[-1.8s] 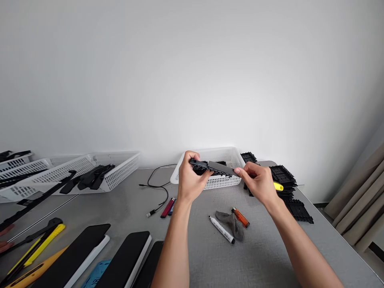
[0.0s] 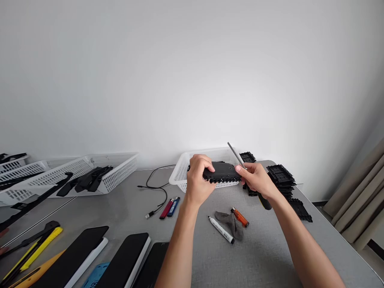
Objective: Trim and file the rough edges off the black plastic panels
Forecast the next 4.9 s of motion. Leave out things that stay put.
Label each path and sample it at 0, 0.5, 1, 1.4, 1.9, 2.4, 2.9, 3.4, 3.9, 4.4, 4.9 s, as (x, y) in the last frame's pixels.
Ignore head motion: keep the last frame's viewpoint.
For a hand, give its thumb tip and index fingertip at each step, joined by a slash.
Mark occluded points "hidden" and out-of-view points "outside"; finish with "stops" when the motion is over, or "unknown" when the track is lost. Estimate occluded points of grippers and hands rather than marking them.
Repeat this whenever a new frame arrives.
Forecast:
black ribbed plastic panel: (222, 172) (227, 159) (218, 166) (220, 165) (218, 168) (219, 168) (219, 168) (221, 168) (220, 168) (216, 160) (206, 163)
metal file with yellow-black handle: (247, 172) (252, 168) (241, 174) (250, 176) (250, 177) (251, 176) (250, 176) (251, 167) (246, 172) (234, 179) (248, 176)
left hand: (211, 173)/(212, 174) (220, 175)/(208, 145) (216, 165)/(207, 155) (215, 170)/(209, 159) (219, 171)/(214, 165) (217, 171)/(212, 165) (217, 172)/(213, 166) (217, 168)/(210, 162) (215, 165)/(211, 162) (212, 159)/(211, 153) (199, 154)/(202, 155)
right hand: (234, 169)/(238, 176) (239, 163)/(243, 160) (229, 177)/(234, 162) (239, 167)/(249, 171) (237, 169)/(249, 171) (237, 169)/(250, 171) (237, 169)/(249, 172) (248, 158)/(246, 167) (233, 170)/(238, 169) (222, 184)/(227, 177) (233, 175)/(236, 175)

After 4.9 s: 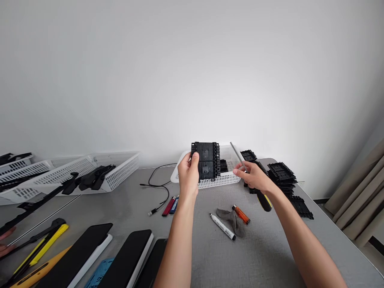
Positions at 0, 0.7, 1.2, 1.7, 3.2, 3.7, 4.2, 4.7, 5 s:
black ribbed plastic panel: (206, 161) (202, 161) (205, 161) (207, 161) (218, 165) (214, 168) (219, 168) (201, 164) (212, 168)
metal file with yellow-black handle: (248, 174) (244, 197) (241, 202) (241, 204) (238, 201) stops
gray cloth: (232, 219) (232, 219) (232, 219) (232, 219) (235, 173) (241, 180) (235, 173) (233, 203) (239, 172)
left hand: (199, 152)/(202, 153) (196, 151)/(198, 153) (198, 151)/(200, 152) (201, 152)/(202, 152) (205, 153)/(220, 154) (199, 149)/(219, 151) (206, 152)/(223, 151) (186, 148)/(205, 145) (200, 151)/(217, 149)
right hand: (233, 173)/(236, 172) (245, 201)/(240, 199) (240, 201)/(234, 201) (236, 202)/(230, 199) (232, 162)/(228, 158) (235, 166)/(226, 164) (238, 167)/(231, 149) (232, 184)/(220, 181) (246, 169)/(237, 150)

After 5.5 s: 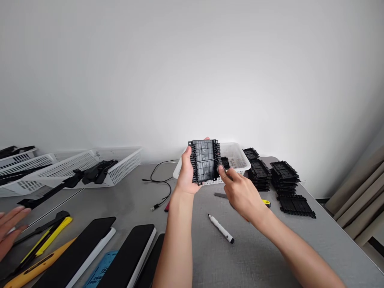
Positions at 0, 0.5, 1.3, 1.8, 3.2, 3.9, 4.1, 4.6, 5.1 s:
black ribbed plastic panel: (205, 161) (217, 167) (213, 165) (212, 163) (197, 160) (224, 169) (220, 165) (212, 163) (226, 168)
gray cloth: (224, 178) (237, 175) (237, 175) (226, 168) (232, 201) (235, 166) (226, 167) (234, 198) (235, 163)
left hand: (192, 145)/(209, 140) (206, 149)/(222, 147) (200, 147)/(217, 143) (199, 145)/(217, 142) (183, 143)/(201, 139) (219, 154)/(225, 153) (211, 149)/(222, 152) (197, 146)/(214, 150) (214, 153)/(228, 152)
right hand: (230, 183)/(219, 168) (243, 170)/(235, 147) (241, 174)/(234, 150) (231, 179)/(222, 156) (230, 183)/(219, 187) (240, 174)/(231, 154) (232, 181)/(223, 163) (234, 178)/(221, 175) (241, 174)/(231, 153)

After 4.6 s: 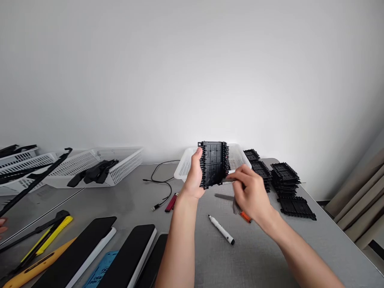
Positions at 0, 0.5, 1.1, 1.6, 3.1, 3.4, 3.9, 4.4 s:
black ribbed plastic panel: (214, 164) (228, 169) (217, 164) (227, 166) (219, 161) (221, 164) (240, 170) (219, 161)
gray cloth: (236, 199) (237, 164) (242, 192) (229, 166) (218, 180) (246, 197) (239, 183) (233, 207)
left hand: (200, 147)/(217, 151) (217, 154)/(230, 153) (203, 148)/(221, 150) (213, 150)/(231, 152) (206, 147)/(224, 147) (208, 148)/(225, 148) (229, 154)/(247, 158) (201, 147)/(219, 147)
right hand: (237, 180)/(224, 177) (243, 175)/(234, 155) (245, 178)/(231, 167) (236, 179)/(226, 161) (227, 191)/(215, 178) (246, 176)/(232, 176) (241, 176)/(228, 158) (233, 194)/(217, 195)

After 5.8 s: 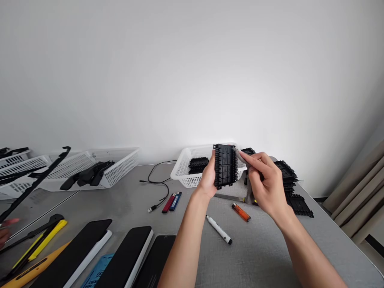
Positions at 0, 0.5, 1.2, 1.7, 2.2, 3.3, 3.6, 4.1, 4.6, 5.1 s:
black ribbed plastic panel: (225, 166) (215, 161) (227, 164) (222, 167) (217, 166) (213, 166) (212, 168) (222, 175) (211, 169) (219, 177)
gray cloth: (247, 181) (211, 180) (238, 180) (239, 170) (236, 170) (232, 173) (252, 181) (237, 160) (234, 197) (231, 163)
left hand: (216, 150)/(230, 151) (204, 149)/(218, 151) (226, 153)/(225, 154) (216, 149)/(219, 156) (210, 147)/(214, 153) (210, 149)/(212, 154) (212, 151)/(211, 158) (223, 154)/(224, 164) (208, 151)/(209, 159) (220, 156)/(221, 164)
right hand: (252, 171)/(236, 156) (226, 193)/(209, 178) (240, 170)/(226, 158) (246, 165)/(235, 152) (242, 174)/(230, 160) (241, 181)/(228, 171) (255, 172)/(240, 166) (246, 168)/(232, 153) (239, 191)/(219, 192) (242, 172)/(227, 158)

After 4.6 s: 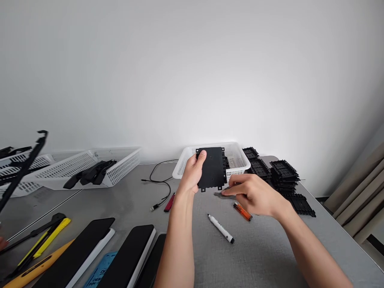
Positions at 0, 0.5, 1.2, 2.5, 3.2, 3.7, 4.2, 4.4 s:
black ribbed plastic panel: (211, 168) (219, 176) (220, 172) (226, 176) (210, 163) (213, 152) (227, 158) (230, 155)
gray cloth: (234, 196) (231, 162) (239, 164) (226, 161) (230, 197) (228, 215) stops
left hand: (209, 150)/(210, 158) (220, 155)/(222, 163) (205, 149)/(215, 151) (209, 149)/(226, 152) (203, 149)/(206, 149) (212, 155)/(207, 150) (218, 166)/(227, 162) (225, 171)/(223, 144)
right hand: (239, 189)/(220, 191) (242, 171)/(228, 157) (248, 169)/(233, 153) (238, 172)/(224, 158) (241, 196)/(219, 199) (223, 199)/(218, 197) (238, 160)/(237, 158) (241, 159)/(241, 156)

